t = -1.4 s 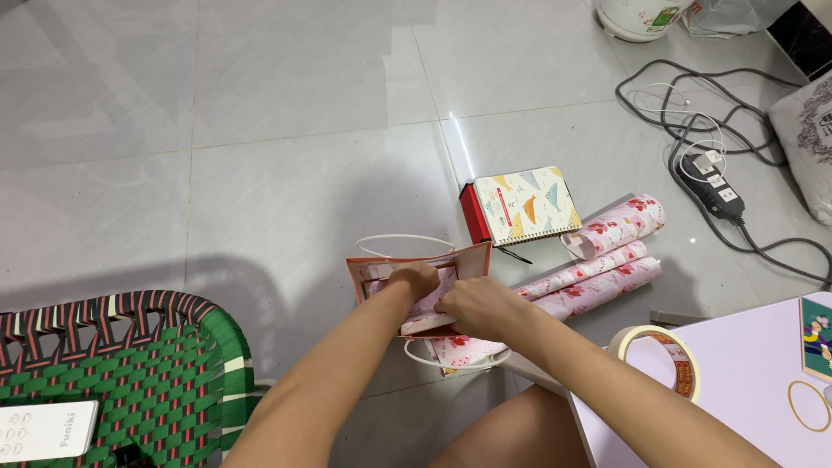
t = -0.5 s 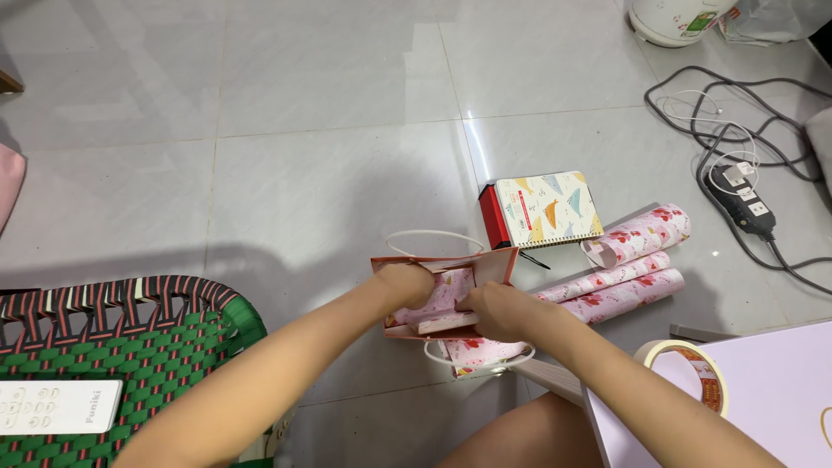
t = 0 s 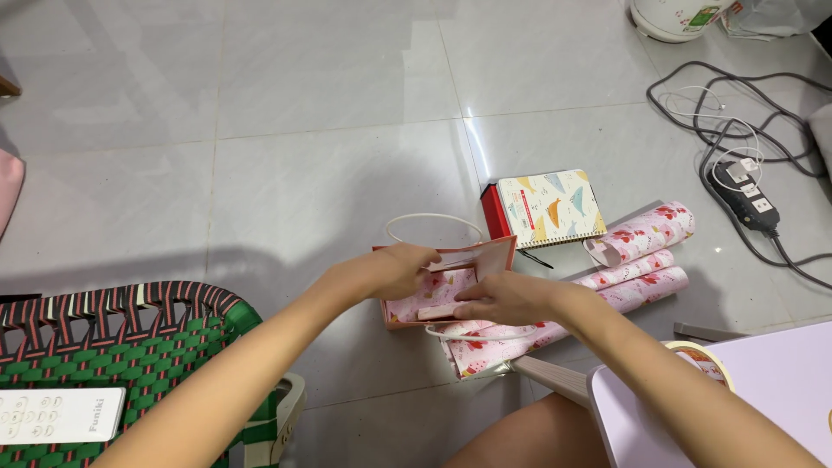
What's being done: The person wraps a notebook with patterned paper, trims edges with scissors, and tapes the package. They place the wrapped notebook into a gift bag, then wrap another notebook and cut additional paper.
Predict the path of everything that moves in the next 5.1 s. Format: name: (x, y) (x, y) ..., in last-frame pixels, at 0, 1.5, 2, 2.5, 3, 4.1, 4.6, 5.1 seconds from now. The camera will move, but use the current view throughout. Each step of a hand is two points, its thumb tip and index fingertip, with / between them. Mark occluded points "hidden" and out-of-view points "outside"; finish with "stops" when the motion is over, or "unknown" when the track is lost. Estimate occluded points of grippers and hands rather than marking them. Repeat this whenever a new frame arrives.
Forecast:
coral gift bag with white handles: (442, 283) (450, 295) (425, 258) (345, 236) (321, 219) (250, 226) (286, 224) (286, 224)
pink wrapped package: (435, 299) (451, 294) (438, 258) (350, 228) (312, 211) (241, 221) (253, 212) (265, 203)
left hand: (427, 280)/(436, 266) (498, 268)/(488, 267) (472, 223)/(470, 226) (343, 180)/(335, 190) (304, 152)/(297, 162) (221, 165)/(209, 175) (332, 185)/(348, 152) (517, 265)/(525, 217)
right hand: (464, 313)/(463, 308) (545, 247)/(529, 236) (483, 260)/(476, 229) (378, 208)/(377, 213) (347, 169)/(342, 179) (262, 191)/(270, 163) (452, 240)/(463, 201) (587, 238)/(623, 198)

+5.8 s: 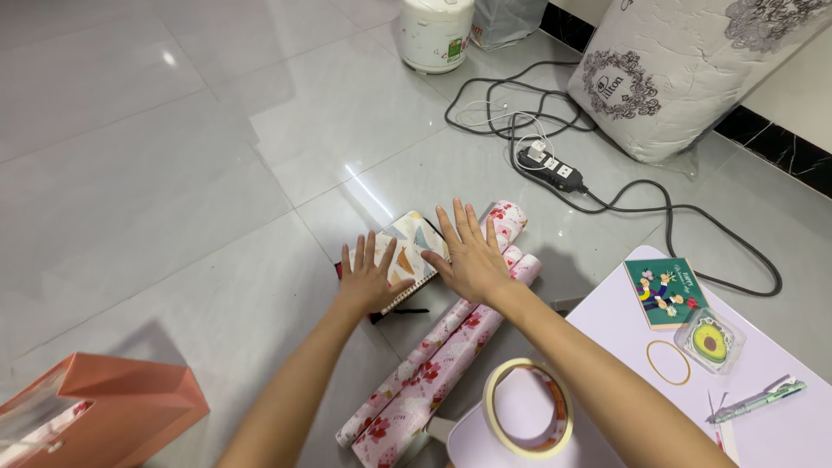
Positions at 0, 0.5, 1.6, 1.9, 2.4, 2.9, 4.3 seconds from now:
whale-print spiral notebook: (406, 255) (393, 254) (659, 324) (748, 459) outside outside outside
left hand: (414, 286)/(392, 240) (391, 295)/(396, 268) (652, 330)/(606, 247) (740, 385)/(729, 362) outside outside outside
right hand: (424, 256)/(440, 208) (455, 254)/(473, 208) (729, 361)/(670, 324) outside/(772, 463) outside outside outside

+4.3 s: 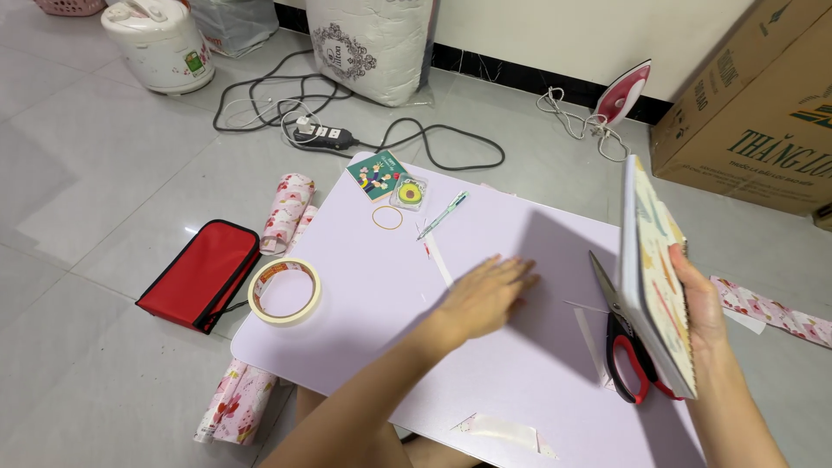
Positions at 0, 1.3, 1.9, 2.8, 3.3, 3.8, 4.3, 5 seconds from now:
whale-print spiral notebook: (657, 273) (503, 307) (506, 310) (512, 301) (521, 302) (540, 292) (542, 314) (550, 262)
white paper strip: (439, 261) (389, 249) stops
left hand: (521, 302)/(534, 275) (466, 305)/(460, 268) (486, 278)/(483, 245) (488, 272)/(483, 238) (490, 276)/(485, 242) (276, 194)/(274, 176) (277, 240)/(283, 210) (269, 219)/(272, 202)
right hand: (677, 249)/(646, 243) (518, 281)/(542, 253) (492, 266)/(507, 237) (496, 263)/(506, 233) (499, 266)/(510, 237) (514, 255)/(525, 227) (511, 278)/(517, 250) (324, 174)/(328, 144)

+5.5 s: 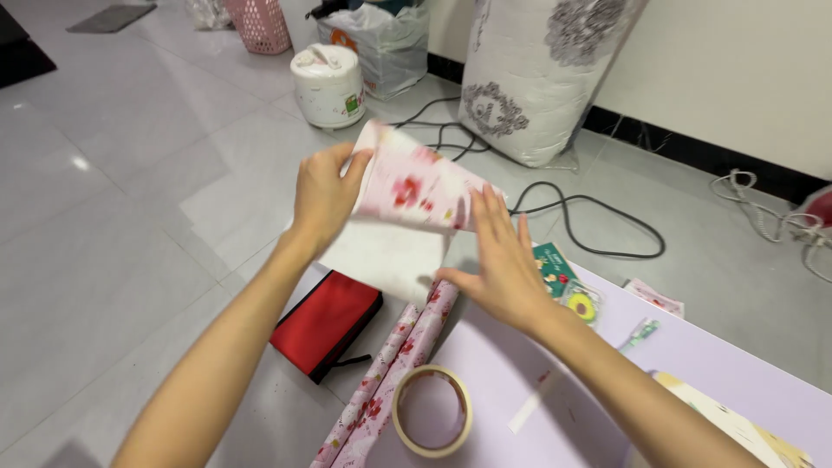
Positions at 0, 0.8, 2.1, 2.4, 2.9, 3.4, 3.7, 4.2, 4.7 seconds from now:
whale-print spiral notebook: (728, 429) (632, 451) (605, 419) (604, 423) (602, 422) (600, 424) outside outside (620, 463)
pink patterned wrapping paper sheet: (403, 208) (541, 409) outside outside outside outside outside outside outside
left hand: (369, 153)/(363, 159) (514, 311)/(499, 296) (588, 410)/(569, 404) (578, 422)/(558, 412) (570, 421)/(571, 402) (560, 419)/(565, 402) (582, 425)/(594, 410) (575, 420)/(608, 394) (564, 410)/(605, 372)
right hand: (444, 274)/(477, 194) (727, 430)/(751, 400) (730, 424)/(692, 411) (715, 425)/(687, 416) (713, 427)/(687, 417) (710, 424)/(686, 416) (715, 449)/(678, 425) (681, 447)/(651, 419) (657, 424)/(663, 407)

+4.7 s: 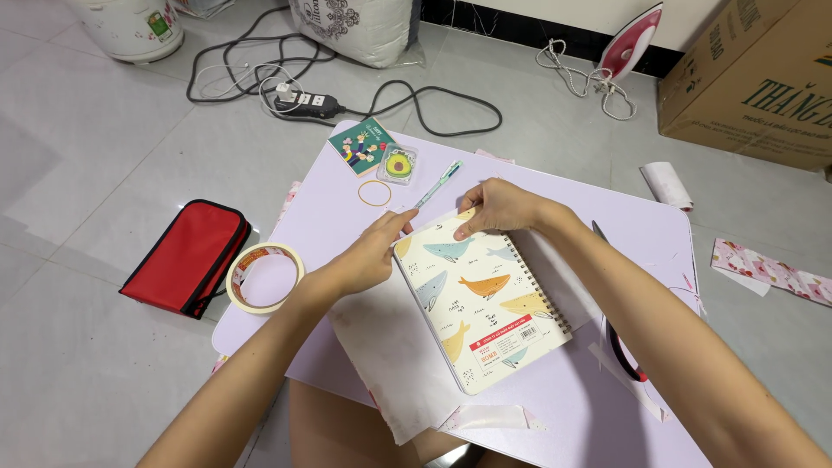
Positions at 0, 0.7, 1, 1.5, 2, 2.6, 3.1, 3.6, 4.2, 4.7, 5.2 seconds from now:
whale-print spiral notebook: (481, 299) (476, 293) (473, 295) (465, 295) (462, 301) (508, 289) (502, 271) hidden hidden hidden hidden
pink patterned wrapping paper sheet: (410, 331) (401, 334) (401, 332) (402, 339) (411, 345) (466, 302) (474, 295) (463, 298) (475, 293) (469, 294) (465, 293)
left hand: (389, 253)/(417, 213) (384, 259)/(420, 211) (387, 261)/(419, 211) (387, 288)/(400, 227) (364, 359)/(413, 340) (469, 286)/(475, 271) (475, 290)/(492, 263) (452, 285)/(464, 259) (458, 268)/(459, 246) (459, 264)/(459, 240) (455, 263)/(455, 240)
right hand: (461, 242)/(468, 229) (451, 230)/(461, 212) (446, 233)/(457, 212) (439, 226)/(451, 201) (428, 222)/(433, 193) (490, 167)/(460, 182) (538, 216)/(538, 217) (485, 265)/(490, 265) (467, 310)/(473, 272) (560, 334)/(525, 294) (528, 378)/(511, 332)

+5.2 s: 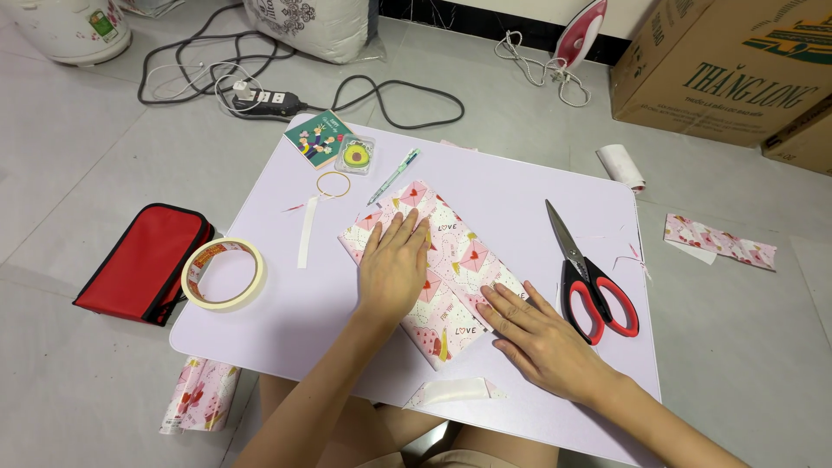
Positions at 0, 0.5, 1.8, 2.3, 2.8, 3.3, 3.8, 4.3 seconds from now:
pink patterned wrapping paper sheet: (435, 273) (434, 273) (438, 277) (454, 264) (452, 229) (456, 231) stops
left hand: (424, 244)/(423, 223) (422, 244)/(422, 221) (427, 248)/(425, 224) (411, 236)/(371, 198) (431, 229)/(423, 193) (431, 237)/(424, 195) (429, 243)/(426, 208) (432, 234)/(425, 199)
right hand: (497, 346)/(479, 305) (498, 344)/(480, 309) (462, 243)/(471, 223) (473, 231)/(470, 215) (488, 231)/(486, 210) (488, 231)/(482, 206) (476, 242)/(476, 216) (468, 239)/(470, 214)

